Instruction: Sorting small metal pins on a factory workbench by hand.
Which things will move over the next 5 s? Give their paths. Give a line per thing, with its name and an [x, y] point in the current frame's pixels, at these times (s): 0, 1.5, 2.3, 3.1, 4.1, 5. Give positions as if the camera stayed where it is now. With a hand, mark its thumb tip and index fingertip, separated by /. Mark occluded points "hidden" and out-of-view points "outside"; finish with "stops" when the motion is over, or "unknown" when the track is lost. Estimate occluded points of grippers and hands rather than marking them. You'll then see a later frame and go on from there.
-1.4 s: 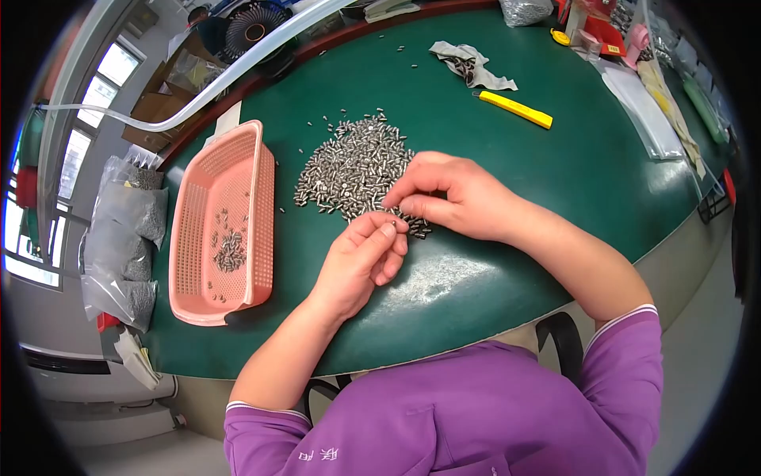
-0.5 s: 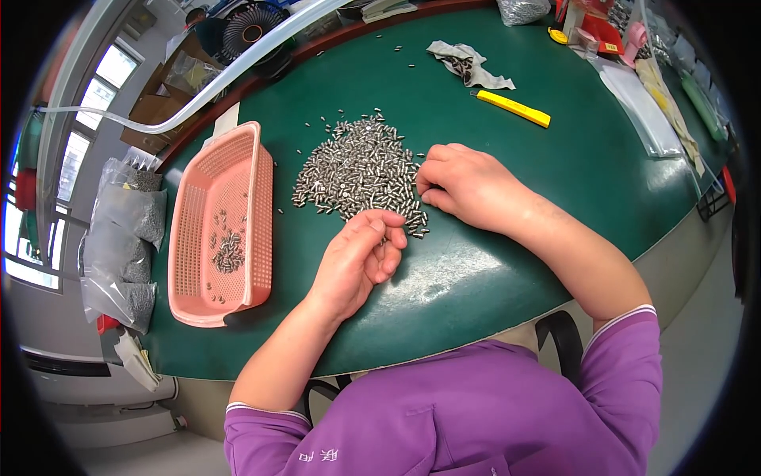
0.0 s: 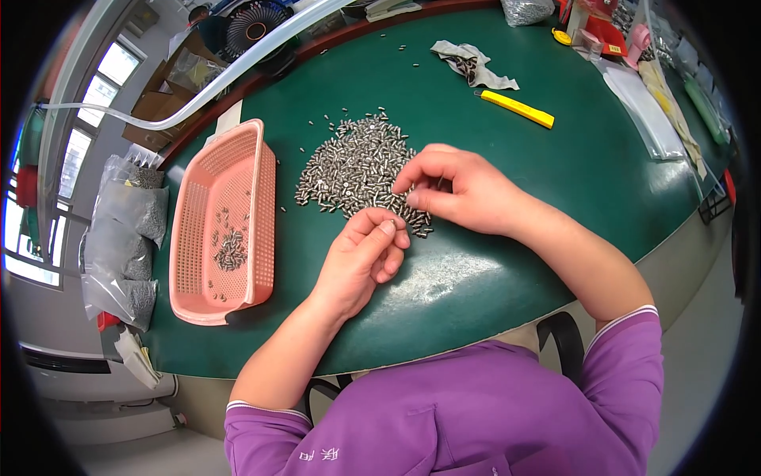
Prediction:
left hand: [390, 222]/[398, 221] [371, 212]/[397, 219] [388, 222]/[401, 219] [368, 211]/[398, 220] [378, 215]/[399, 224] [393, 226]/[401, 221]
right hand: [413, 201]/[404, 189] [437, 169]/[425, 158] [423, 201]/[418, 191] [437, 182]/[429, 172] [432, 189]/[424, 181] [405, 233]/[402, 221]

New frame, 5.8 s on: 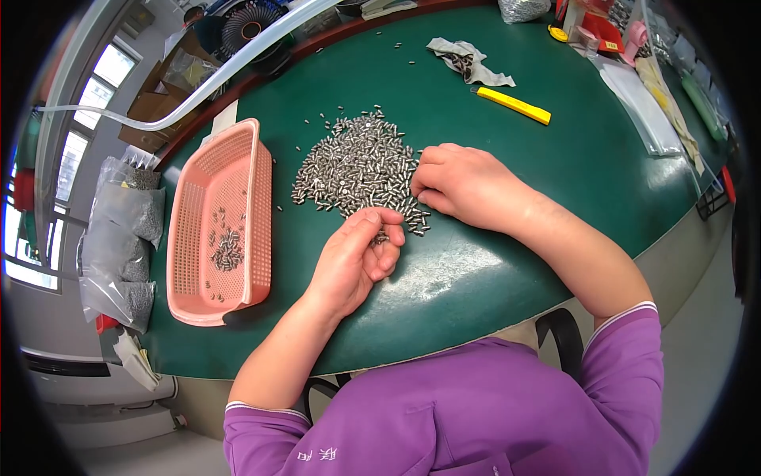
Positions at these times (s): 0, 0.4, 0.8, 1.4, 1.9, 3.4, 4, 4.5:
left hand: [373, 212]/[398, 216] [388, 222]/[394, 218] [370, 211]/[394, 219] [391, 221]/[400, 220] [379, 212]/[399, 221] [384, 215]/[401, 226] [392, 226]/[400, 221] [383, 219]/[400, 223]
right hand: [428, 200]/[424, 192] [408, 214]/[396, 205] [438, 197]/[433, 185] [413, 214]/[410, 204] [435, 227]/[434, 212] [422, 194]/[414, 188] [419, 218]/[418, 207] [412, 211]/[405, 200]

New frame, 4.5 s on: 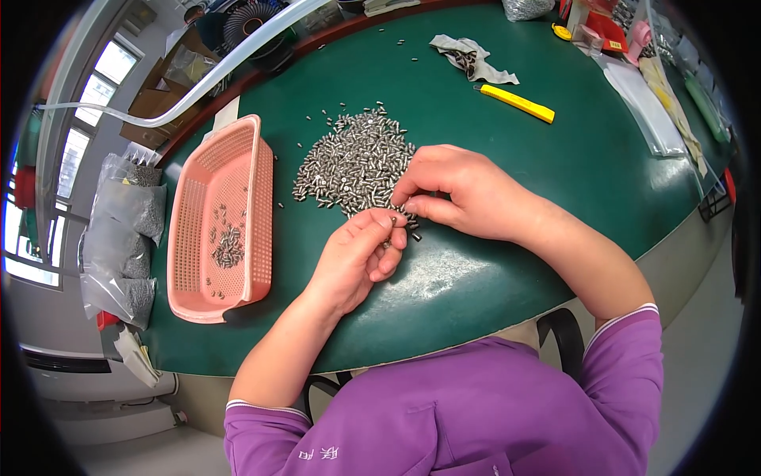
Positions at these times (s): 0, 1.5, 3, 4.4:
handful of small metal pins: [386, 243] [379, 235] [359, 224] hidden
left hand: [385, 217]/[401, 221] [376, 207]/[395, 217] [352, 203]/[365, 198] [358, 222]/[364, 224]
right hand: [414, 208]/[406, 197] [425, 175]/[417, 163] [410, 175]/[403, 165] unknown

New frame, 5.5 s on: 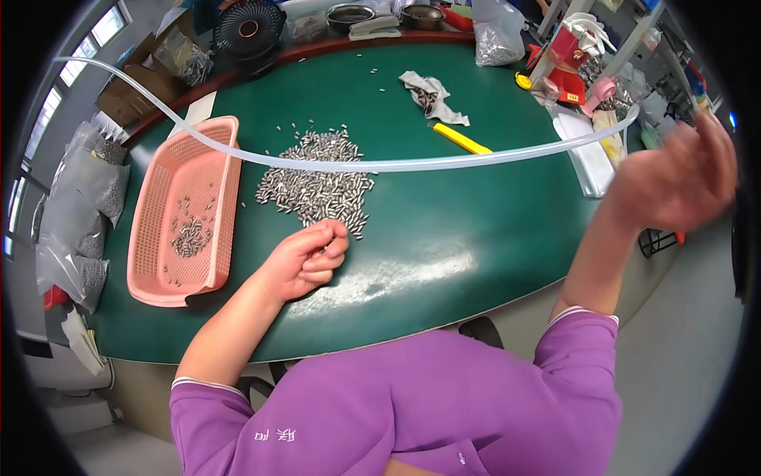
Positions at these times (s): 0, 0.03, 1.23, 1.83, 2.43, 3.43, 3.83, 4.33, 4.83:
handful of small metal pins: hidden hidden [322, 242] [324, 250] [324, 245] [328, 255] [327, 249] [331, 255] [328, 247]
left hand: [323, 231]/[335, 235] [328, 230]/[339, 234] [332, 239]/[338, 234] [322, 231]/[338, 237] [335, 239]/[346, 239] [327, 233]/[344, 241] [341, 246]/[350, 240] [330, 235]/[346, 241] [341, 246]/[349, 240]
right hand: [641, 120]/[651, 105] [686, 162]/[695, 143] [342, 233]/[339, 229] [380, 195]/[376, 188] [354, 234]/[349, 227] [373, 235]/[370, 228] [356, 243]/[353, 234] [390, 239]/[388, 226] [346, 240]/[345, 237]

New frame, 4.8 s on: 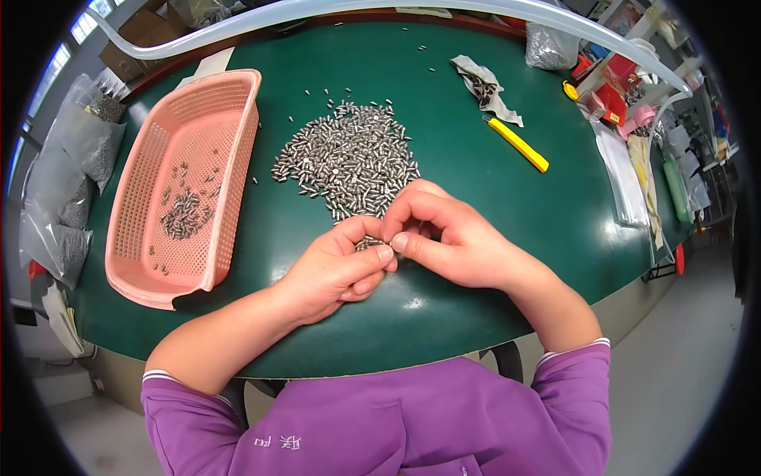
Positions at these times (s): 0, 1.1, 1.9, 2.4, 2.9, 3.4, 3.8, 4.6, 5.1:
left hand: [385, 244]/[393, 237] [382, 244]/[389, 237] [366, 226]/[388, 238] [385, 244]/[388, 242] [376, 233]/[393, 239] [373, 232]/[392, 232] [372, 229]/[384, 238] [377, 237]/[385, 233] [359, 222]/[383, 236]
right hand: [396, 239]/[394, 235] [401, 244]/[397, 230] [419, 217]/[417, 206] [401, 244]/[396, 233] [416, 206]/[412, 196] [418, 210]/[413, 199] [414, 219]/[412, 208] [395, 239]/[393, 224] [415, 210]/[413, 197]

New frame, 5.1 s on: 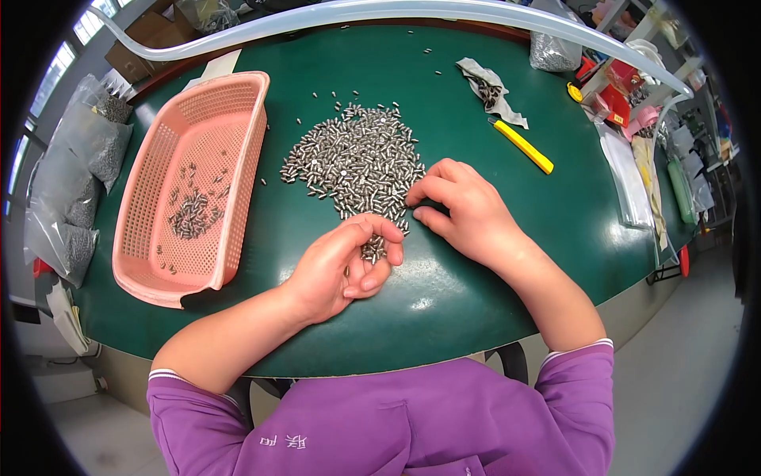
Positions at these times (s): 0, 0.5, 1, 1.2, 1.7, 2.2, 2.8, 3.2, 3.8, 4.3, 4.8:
left hand: [368, 223]/[392, 237] [377, 225]/[394, 236] [386, 235]/[394, 237] [379, 229]/[396, 237] [376, 223]/[397, 235] [382, 230]/[392, 234] [383, 230]/[395, 231] [384, 234]/[393, 231] [372, 221]/[394, 236] [382, 228]/[394, 233] [379, 228]/[393, 234]
right hand: [424, 212]/[421, 199] [423, 210]/[421, 199] [412, 217]/[407, 208] [423, 207]/[420, 197] [417, 206]/[421, 197] [418, 208]/[415, 199] [419, 209]/[419, 201] [407, 230]/[401, 216] [433, 192]/[436, 185] [416, 214]/[418, 205] [432, 186]/[428, 176]

